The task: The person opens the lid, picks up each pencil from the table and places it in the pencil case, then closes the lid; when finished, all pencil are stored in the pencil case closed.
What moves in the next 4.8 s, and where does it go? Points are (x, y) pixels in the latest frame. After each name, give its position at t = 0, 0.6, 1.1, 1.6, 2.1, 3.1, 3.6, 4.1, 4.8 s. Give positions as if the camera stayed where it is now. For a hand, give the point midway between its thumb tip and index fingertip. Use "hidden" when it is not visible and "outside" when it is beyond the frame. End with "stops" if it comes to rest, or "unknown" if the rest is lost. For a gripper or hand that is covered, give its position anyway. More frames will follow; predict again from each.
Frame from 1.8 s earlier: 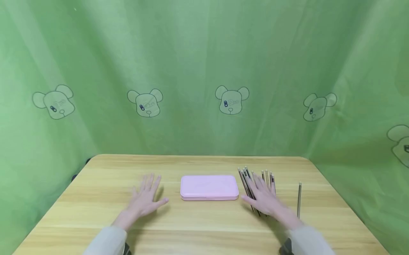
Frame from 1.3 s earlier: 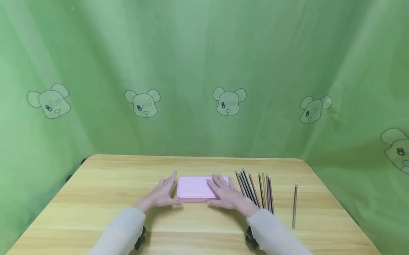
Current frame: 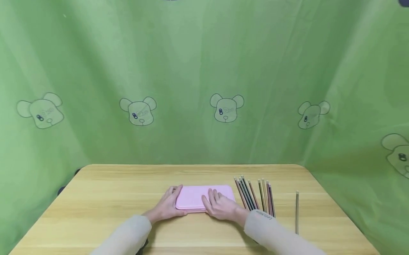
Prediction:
right hand: (214, 202) (220, 185) (238, 169) (238, 185) (239, 191) (240, 185) (272, 189) (301, 205) (302, 208)

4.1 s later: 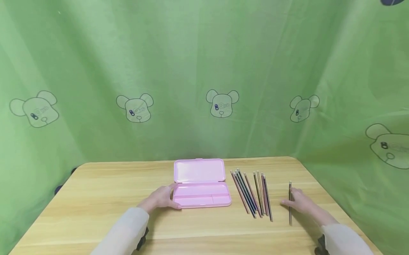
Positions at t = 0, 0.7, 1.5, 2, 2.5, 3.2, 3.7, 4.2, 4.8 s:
dark gray pencil: (290, 203) (289, 202) (254, 180) (224, 184) (205, 188) (199, 192) hidden hidden hidden
right hand: (294, 194) (295, 197) (263, 179) (236, 182) (218, 187) (212, 191) (213, 189) (224, 185) (248, 185)

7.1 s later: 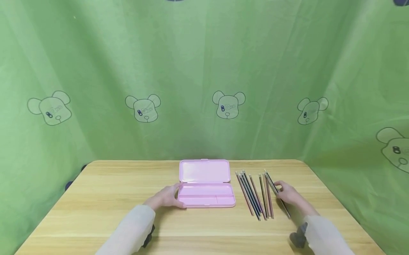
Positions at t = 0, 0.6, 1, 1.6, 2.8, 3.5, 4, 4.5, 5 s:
dark blue pencil: (277, 195) (252, 181) (235, 184) (211, 187) (206, 193) stops
right hand: (285, 189) (262, 181) (247, 184) (225, 187) (219, 187) (238, 185) (256, 184) (272, 187) (277, 191)

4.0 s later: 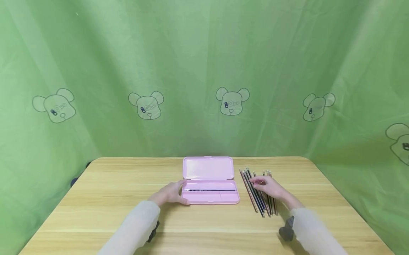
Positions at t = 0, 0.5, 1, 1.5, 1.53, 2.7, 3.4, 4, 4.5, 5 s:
red striped pencil: (274, 201) (274, 201) (275, 195) (279, 195) (279, 195) (265, 177) (230, 177) (208, 184) (206, 187) (205, 187)
right hand: (260, 182) (276, 184) (282, 188) (285, 190) (285, 190) (273, 176) (244, 179) (225, 184) stops

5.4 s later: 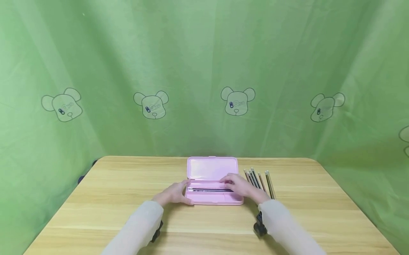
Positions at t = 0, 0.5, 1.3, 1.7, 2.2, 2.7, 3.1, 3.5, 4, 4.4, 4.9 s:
yellow pencil: (271, 186) (271, 186) (271, 186) (276, 197) (279, 194) (279, 193) (279, 191) (273, 179) (250, 170) (228, 179) (212, 183)
right hand: (231, 183) (245, 182) (272, 185) (279, 187) (286, 189) (286, 189) (288, 187) (283, 177) (262, 170) (241, 180) (226, 184)

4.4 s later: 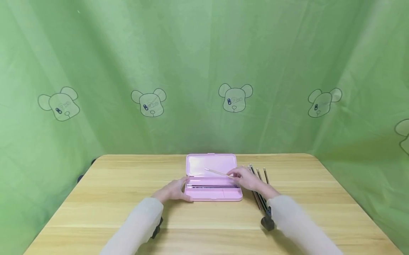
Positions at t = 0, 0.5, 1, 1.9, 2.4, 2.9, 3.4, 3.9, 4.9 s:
yellow pencil: (226, 176) (210, 180) (209, 182) (208, 184) (213, 184) stops
black and yellow striped pencil: (267, 177) (267, 177) (267, 177) (267, 177) (267, 177) (267, 177) (267, 177) (270, 191) (275, 188)
right hand: (240, 176) (225, 181) (222, 181) (222, 182) (234, 180) (254, 179) (271, 181) (278, 187) (283, 184)

